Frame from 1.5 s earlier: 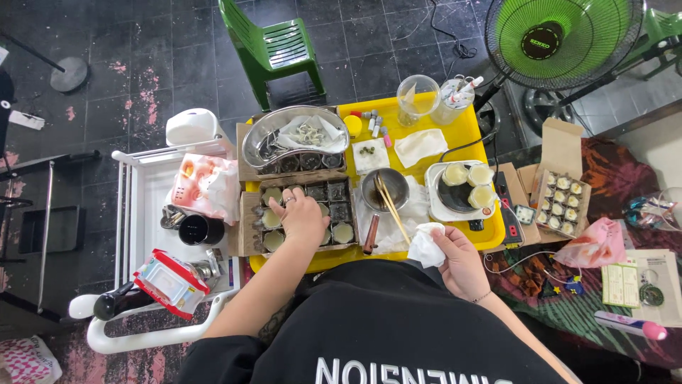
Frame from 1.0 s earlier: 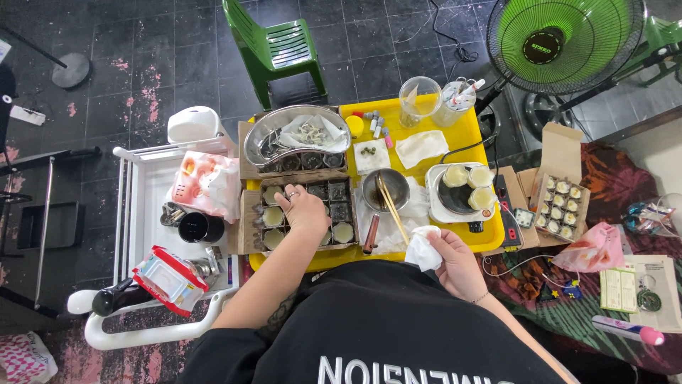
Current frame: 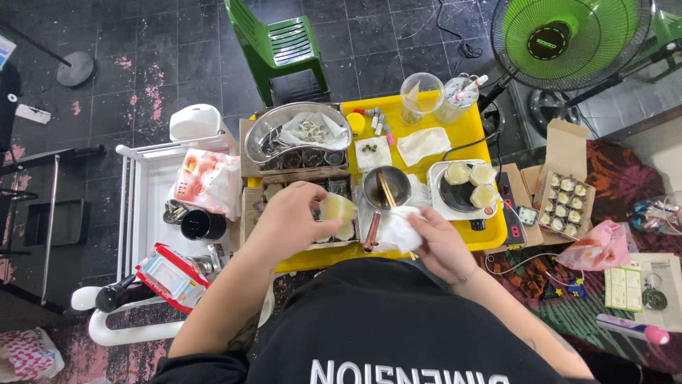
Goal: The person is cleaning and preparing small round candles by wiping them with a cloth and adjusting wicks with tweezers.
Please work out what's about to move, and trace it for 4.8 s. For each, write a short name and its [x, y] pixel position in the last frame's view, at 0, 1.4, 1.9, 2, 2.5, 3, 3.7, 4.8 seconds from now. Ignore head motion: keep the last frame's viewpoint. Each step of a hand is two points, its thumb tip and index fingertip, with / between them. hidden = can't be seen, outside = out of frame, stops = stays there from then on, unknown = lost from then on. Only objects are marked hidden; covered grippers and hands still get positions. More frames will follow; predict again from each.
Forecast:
white wiping cloth: [400, 229] [381, 224] [387, 215] [388, 216] [383, 227] [394, 230] [390, 236] [395, 240]
small pale yellow candle in glass: [338, 209] [356, 192] [365, 201] [369, 203] [372, 201] [383, 213] [382, 212] [392, 213]
left hand: [337, 223]/[322, 200] [365, 206]/[347, 176] [373, 221]/[361, 186] [375, 222]/[364, 186] [383, 221]/[369, 185] [393, 230]/[383, 197] [391, 232]/[383, 196] [401, 232]/[392, 197]
right hand: [413, 216]/[405, 210] [399, 220]/[393, 204] [410, 204]/[389, 194] [406, 204]/[387, 194] [398, 227]/[400, 221] [409, 211]/[393, 203] [395, 223]/[385, 228] [408, 227]/[403, 224]

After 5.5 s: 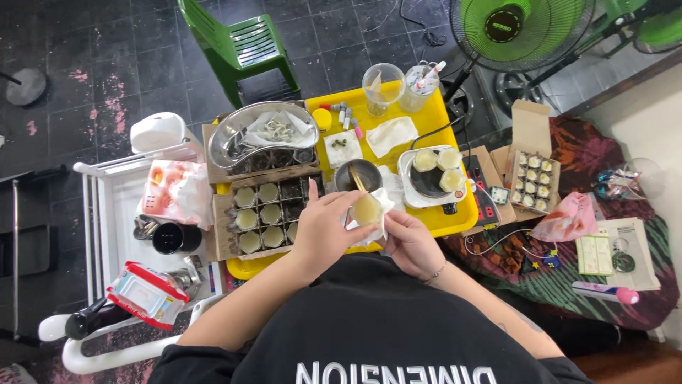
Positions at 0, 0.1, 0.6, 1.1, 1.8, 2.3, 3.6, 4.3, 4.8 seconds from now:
white wiping cloth: [378, 214] [380, 213] [392, 210] [398, 197] [386, 238] [387, 229] [396, 235] [473, 242] [488, 245]
small pale yellow candle in glass: [367, 210] [368, 210] [372, 207] [385, 214] [377, 209] [373, 208] [385, 220] [429, 186] [441, 183]
left hand: [374, 230]/[363, 195] [376, 230]/[366, 194] [384, 225]/[370, 190] [395, 237]/[387, 200] [385, 228]/[374, 193] [383, 224]/[369, 190] [388, 235]/[384, 202] [431, 202]/[426, 176] [439, 200]/[441, 177]
right hand: [388, 216]/[376, 212] [390, 216]/[381, 216] [391, 225]/[395, 219] [400, 223]/[397, 205] [393, 225]/[380, 211] [395, 221]/[393, 221] [400, 207]/[379, 211] [484, 230]/[469, 230] [499, 234]/[483, 233]

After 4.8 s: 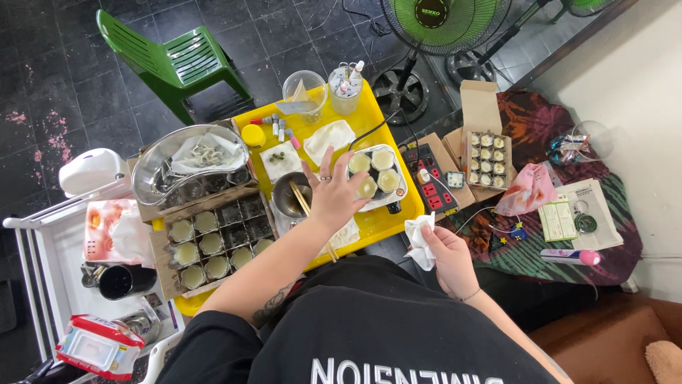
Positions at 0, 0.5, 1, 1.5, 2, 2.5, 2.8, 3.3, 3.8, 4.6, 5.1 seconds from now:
white wiping cloth: [420, 241] [418, 241] [418, 240] [415, 235] [353, 228] [338, 228] [337, 226] [346, 237] [347, 239] [296, 224] [312, 221]
left hand: [368, 202]/[365, 180] [370, 206]/[375, 168] [373, 202]/[354, 147] [371, 209]/[343, 156] [345, 255]/[340, 221] [276, 258]/[259, 241] [279, 255]/[259, 242] [274, 256]/[256, 246] [273, 257]/[255, 245] [277, 254]/[260, 223] [290, 250]/[272, 219]
right hand: [428, 229]/[416, 229] [426, 229]/[414, 231] [426, 228]/[414, 230] [424, 225]/[412, 220] [363, 218]/[352, 211] [346, 209]/[331, 208] [347, 206]/[331, 207] [356, 217]/[341, 215] [358, 220]/[343, 218] [313, 218]/[292, 218] [319, 222]/[308, 213]

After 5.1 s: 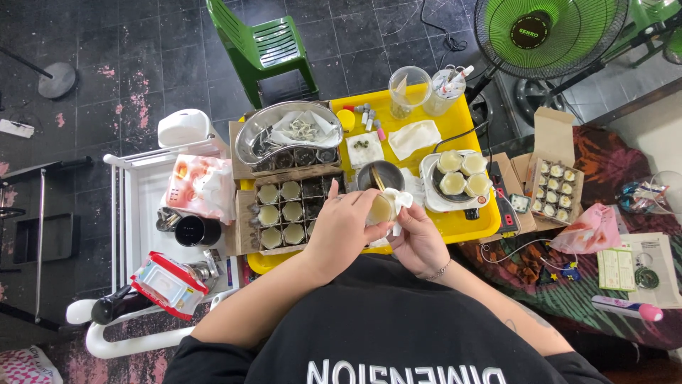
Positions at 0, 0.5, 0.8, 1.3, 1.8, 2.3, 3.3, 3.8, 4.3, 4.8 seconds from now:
white wiping cloth: [397, 206] [396, 217] [395, 213] [402, 249] [411, 215] [402, 254] [398, 210] [411, 211] [411, 226] [463, 257]
small pale yellow candle in glass: [379, 209] [384, 214] [385, 211] [384, 222] [378, 215] [389, 231] [385, 215] [389, 212] [394, 199] [420, 143]
left hand: [390, 225]/[377, 193] [391, 232]/[378, 198] [392, 233]/[379, 196] [391, 242]/[378, 210] [383, 231]/[371, 201] [394, 252]/[389, 213] [393, 236]/[382, 207] [395, 232]/[386, 199] [400, 216]/[390, 185] [421, 155]/[414, 142]
right hand: [405, 208]/[394, 197] [401, 210]/[392, 201] [405, 205]/[390, 198] [400, 221]/[388, 228] [418, 218]/[416, 209] [402, 212]/[385, 219] [407, 218]/[395, 206] [429, 206]/[411, 197] [418, 222]/[414, 212] [476, 251]/[467, 244]

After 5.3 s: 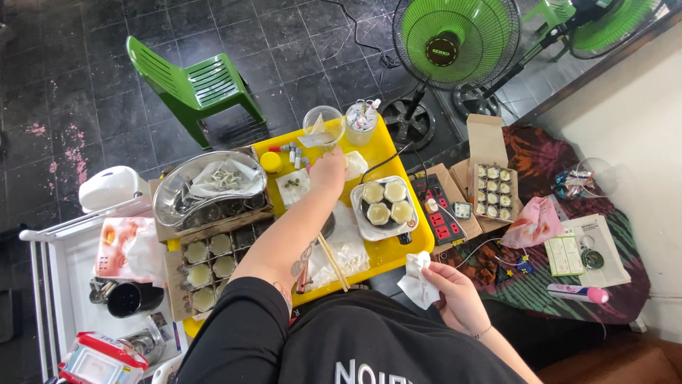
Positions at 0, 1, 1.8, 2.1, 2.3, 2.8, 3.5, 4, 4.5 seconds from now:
white wiping cloth: [419, 279] [349, 268] [349, 269] [347, 272] [333, 272] [317, 251] [334, 257] [322, 260] [339, 252]
small pale yellow candle in glass: hidden [250, 276] [255, 272] [251, 265] [256, 258] [296, 259] [303, 266] [298, 265] [284, 266]
left hand: [347, 171]/[337, 155] [254, 279]/[235, 269] [271, 282]/[251, 268] [257, 275]/[239, 266] [258, 272]/[247, 257] [307, 275]/[294, 247] [313, 285]/[301, 251] [308, 280]/[297, 250] [298, 278]/[281, 248]
right hand: [429, 271]/[422, 266] [356, 255]/[353, 252] [360, 257]/[357, 254] [357, 259]/[354, 256] [343, 259]/[339, 256] [328, 249]/[314, 236] [340, 239]/[322, 241] [329, 260]/[317, 254] [350, 249]/[343, 240]

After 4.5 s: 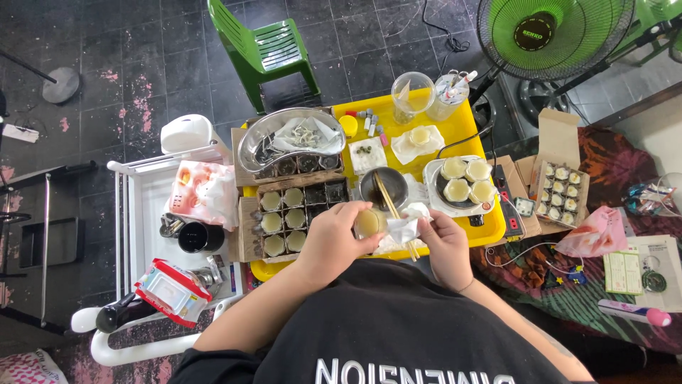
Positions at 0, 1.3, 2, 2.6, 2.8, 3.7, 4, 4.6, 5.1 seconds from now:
white wiping cloth: [408, 223] [388, 229] [393, 223] [400, 245] [404, 230] [405, 223] [393, 241] [405, 226] [397, 239]
small pale yellow candle in glass: [369, 223] [372, 227] [386, 233] [379, 222] [380, 226] [390, 232] [384, 230] [382, 218] [391, 230]
left hand: [381, 236]/[368, 205] [381, 245]/[372, 212] [388, 256]/[386, 219] [383, 240]/[377, 206] [384, 244]/[376, 209] [395, 251]/[387, 218] [391, 246]/[383, 215] [390, 233]/[382, 203] [398, 243]/[395, 214]
right hand: [421, 221]/[413, 212] [391, 240]/[388, 233] [413, 224]/[392, 213] [403, 229]/[388, 240] [429, 219]/[408, 213] [396, 229]/[384, 213] [394, 227]/[381, 225] [422, 210]/[403, 211] [402, 232]/[388, 232]

